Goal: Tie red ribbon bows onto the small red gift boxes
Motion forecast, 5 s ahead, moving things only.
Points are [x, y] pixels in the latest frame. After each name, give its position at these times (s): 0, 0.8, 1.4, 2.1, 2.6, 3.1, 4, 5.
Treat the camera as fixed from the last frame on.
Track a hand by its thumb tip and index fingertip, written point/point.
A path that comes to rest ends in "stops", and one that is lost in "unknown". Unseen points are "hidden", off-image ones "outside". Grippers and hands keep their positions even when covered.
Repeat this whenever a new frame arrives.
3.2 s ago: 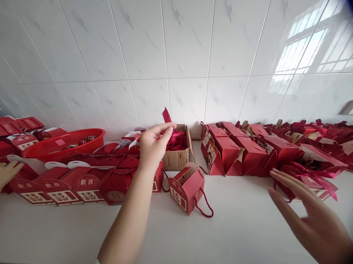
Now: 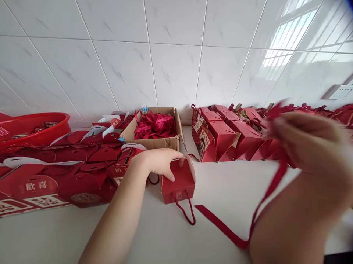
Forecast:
red satin ribbon: hidden [233, 198] [232, 199] [230, 201] [230, 200] [237, 194] [239, 197] [221, 191]
left hand: [173, 180]/[180, 169] [173, 177]/[182, 169] [176, 181]/[186, 170] [178, 182]/[186, 171] [178, 182]/[185, 172] [180, 176]/[189, 164] [201, 161]/[197, 164] [186, 141]/[184, 147]

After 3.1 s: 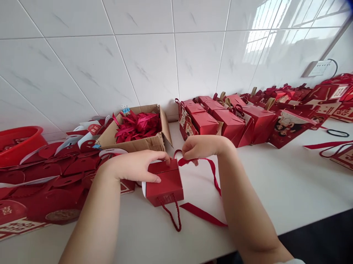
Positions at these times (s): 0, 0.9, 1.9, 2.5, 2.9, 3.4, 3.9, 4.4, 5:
red satin ribbon: [217, 187] [218, 190] [196, 189] [191, 196] [177, 193] [179, 198] stops
left hand: [160, 178]/[171, 163] [178, 159]/[178, 162] [157, 141]/[156, 147] unknown
right hand: [187, 160]/[193, 163] [186, 160]/[193, 165] [171, 151]/[180, 157] [171, 123]/[177, 139] [206, 92]/[207, 110] [160, 159]/[176, 157] [156, 157]/[174, 156] [158, 162]/[173, 159] [154, 162]/[171, 159]

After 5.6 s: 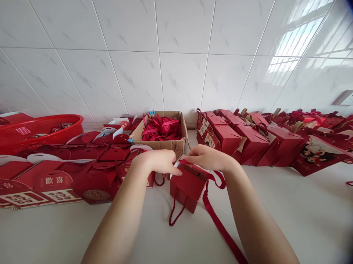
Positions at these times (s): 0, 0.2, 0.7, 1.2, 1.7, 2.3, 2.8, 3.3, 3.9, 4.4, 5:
small red gift box with cord handles: [188, 187] [189, 187] [189, 188] [189, 188] [188, 187] [182, 183] [185, 182] [185, 182] [186, 183] [190, 183] [184, 182]
red satin ribbon: [206, 199] [207, 202] [208, 201] [208, 202] [162, 146] [154, 161] [160, 163] [181, 162] [175, 159] [182, 159] [186, 158]
left hand: [182, 176]/[168, 174] [183, 177]/[170, 178] [174, 158]/[173, 161] [171, 135]/[170, 143] [124, 108]/[127, 109] [122, 107]/[124, 116] [155, 139]/[144, 148] [161, 165]/[149, 165] [184, 147]/[172, 156] [193, 150]/[180, 156] [187, 173]/[183, 160]
right hand: [183, 160]/[199, 162] [182, 160]/[197, 164] [181, 160]/[195, 164] [193, 154]/[196, 162] [214, 187]/[211, 175] [205, 176]/[191, 159] [207, 171]/[210, 164] [210, 166]/[212, 160] [203, 155]/[203, 151] [192, 158]/[187, 154] [201, 158]/[190, 155]

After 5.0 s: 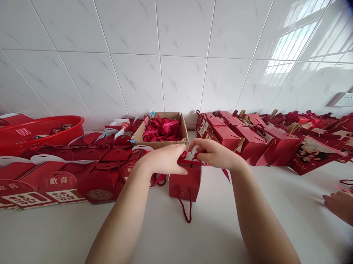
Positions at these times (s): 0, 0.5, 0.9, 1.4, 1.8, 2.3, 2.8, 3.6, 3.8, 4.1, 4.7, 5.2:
small red gift box with cord handles: [185, 181] [186, 182] [185, 181] [185, 181] [185, 182] [187, 181] [188, 186] [191, 182] [190, 182] [190, 182] [189, 180] [186, 188]
red satin ribbon: [188, 158] [194, 162] [198, 155] [195, 157] [196, 156] [195, 151] [195, 149] [196, 152] [198, 154] [201, 157] [195, 142] [184, 142]
left hand: [188, 172]/[184, 160] [184, 173]/[188, 165] [188, 161]/[181, 154] [180, 171]/[188, 161] [194, 165]/[188, 158] [196, 160]/[192, 156] [201, 156]/[197, 152] [207, 160]/[193, 157] [204, 159]/[194, 159] [194, 152]/[189, 157] [189, 137]/[188, 146] [185, 121]/[191, 125]
right hand: [201, 157]/[191, 154] [204, 155]/[201, 156] [200, 153]/[203, 161] [200, 155]/[201, 162] [198, 155]/[200, 163] [198, 149]/[198, 158] [196, 151]/[198, 157] [201, 156]/[207, 160] [200, 155]/[197, 162] [198, 139]/[195, 161] [189, 148]/[196, 155] [184, 148]/[183, 156]

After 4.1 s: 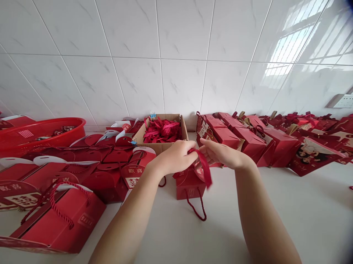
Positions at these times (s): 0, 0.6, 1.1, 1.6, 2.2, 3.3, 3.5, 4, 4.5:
small red gift box with cord handles: [190, 183] [189, 181] [186, 189] [189, 192] [201, 200] [196, 200] stops
red satin ribbon: [201, 158] [195, 143] [184, 143] [203, 135] [202, 133] [198, 137] [198, 138] [198, 140] [203, 137]
left hand: [194, 153]/[189, 158] [190, 138]/[188, 147] [185, 123]/[191, 127] [182, 118]/[187, 136] [202, 118]/[203, 121] [203, 122]/[200, 124] [202, 121]/[198, 120] [204, 124]/[201, 121] [208, 128]/[205, 122]
right hand: [198, 140]/[195, 162] [189, 149]/[196, 156] [184, 149]/[183, 157] [206, 128]/[200, 135] [214, 131]/[212, 137] [228, 121]/[230, 134] [226, 124]/[226, 126] [226, 124]/[227, 129] [223, 125]/[223, 124]

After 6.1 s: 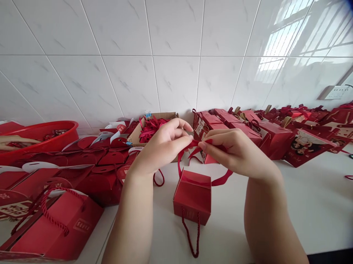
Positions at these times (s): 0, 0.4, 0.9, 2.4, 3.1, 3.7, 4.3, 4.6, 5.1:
small red gift box with cord handles: [192, 197] [192, 197] [192, 197] [196, 215] [195, 204] [194, 200] stops
red satin ribbon: [194, 147] [193, 142] [196, 142] [199, 174] [196, 179] [194, 182] [194, 183] stops
left hand: [192, 137]/[193, 135] [185, 143]/[193, 137] [192, 144]/[188, 132] [158, 153]/[157, 157] [178, 170]/[164, 175] [166, 177]/[157, 184] [169, 185]/[161, 191] [167, 187]/[161, 193] [165, 187]/[160, 193]
right hand: [203, 147]/[225, 160] [200, 140]/[214, 155] [201, 138]/[218, 151] [257, 175]/[243, 178] [250, 197]/[240, 205] [253, 199]/[243, 207] [256, 204]/[246, 211] [260, 203]/[253, 210] [267, 202]/[261, 206]

